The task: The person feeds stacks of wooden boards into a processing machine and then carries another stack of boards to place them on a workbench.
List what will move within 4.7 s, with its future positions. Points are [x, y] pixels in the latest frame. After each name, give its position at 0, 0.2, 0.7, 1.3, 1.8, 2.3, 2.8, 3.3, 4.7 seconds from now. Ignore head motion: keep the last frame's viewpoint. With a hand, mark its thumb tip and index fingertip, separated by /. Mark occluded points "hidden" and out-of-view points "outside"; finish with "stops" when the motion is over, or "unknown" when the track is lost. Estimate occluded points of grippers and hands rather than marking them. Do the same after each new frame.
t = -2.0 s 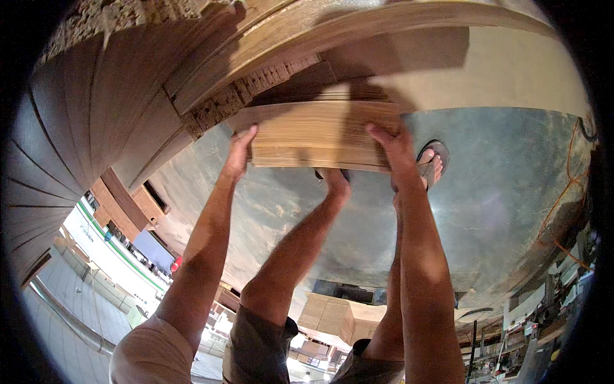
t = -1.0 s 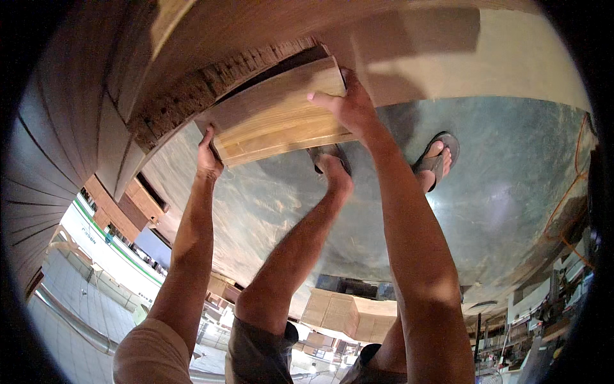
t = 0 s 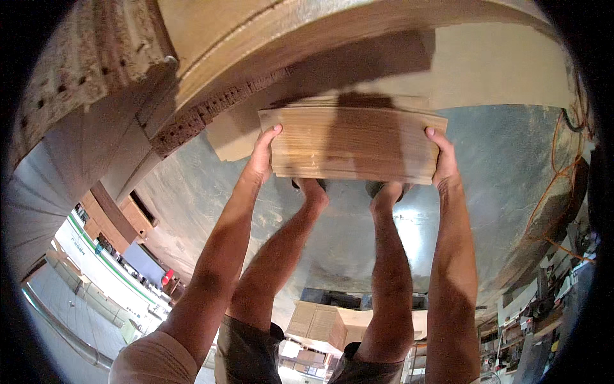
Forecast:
stack of wood-grain particle boards: [352, 142] [375, 176] outside hidden hidden hidden hidden hidden hidden
left hand: [278, 125]/[288, 125] [287, 152]/[299, 148] unknown
right hand: [433, 130]/[419, 127] [461, 176]/[446, 166] outside/[475, 373] unknown

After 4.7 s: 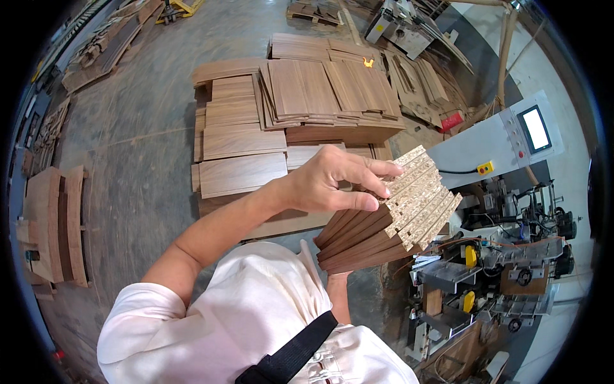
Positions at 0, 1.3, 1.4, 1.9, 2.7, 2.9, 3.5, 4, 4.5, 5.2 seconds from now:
stack of wood-grain particle boards: [393, 211] [399, 198] [398, 199] [396, 193] [299, 205] [285, 205] [280, 180] [278, 173] [280, 171] [286, 171]
left hand: [371, 212]/[384, 196] [382, 187]/[404, 167] [383, 193]/[402, 164] [371, 202]/[380, 148] [255, 187]/[267, 184] [241, 201]/[254, 195] [242, 204]/[251, 205] [237, 195]/[230, 217] [237, 198]/[228, 197] [247, 197]/[234, 185]
right hand: [350, 239]/[368, 220] [376, 240]/[363, 218] [377, 241]/[364, 218] [387, 246]/[373, 220] [361, 227]/[348, 220] [342, 207]/[332, 206] [320, 155]/[314, 162] [317, 151]/[311, 159] [318, 151]/[313, 158] [327, 158]/[323, 165]

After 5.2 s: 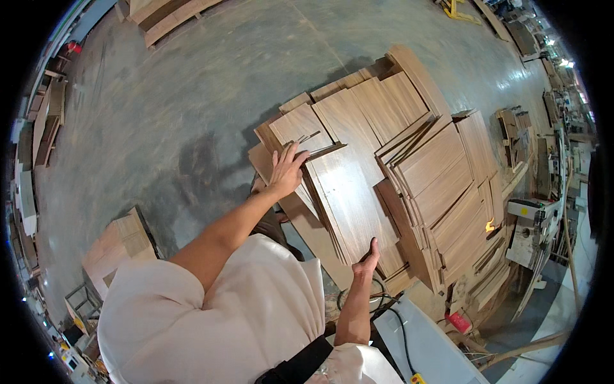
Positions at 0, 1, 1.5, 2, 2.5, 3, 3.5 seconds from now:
stack of wood-grain particle boards: [343, 202] [363, 225] [418, 276] [432, 301] [422, 299] [422, 303] [423, 308]
left hand: [297, 172]/[303, 152] [356, 216]/[358, 207] [391, 315]/[431, 264] [383, 356]/[476, 322] [432, 341]/[468, 324] [451, 336]/[457, 336] [456, 336]/[457, 334]
right hand: [375, 238]/[368, 235] [379, 283]/[375, 269] [398, 285]/[397, 254] [401, 280]/[400, 253] [383, 271]/[380, 254] [388, 279]/[383, 262] [391, 285]/[390, 270]

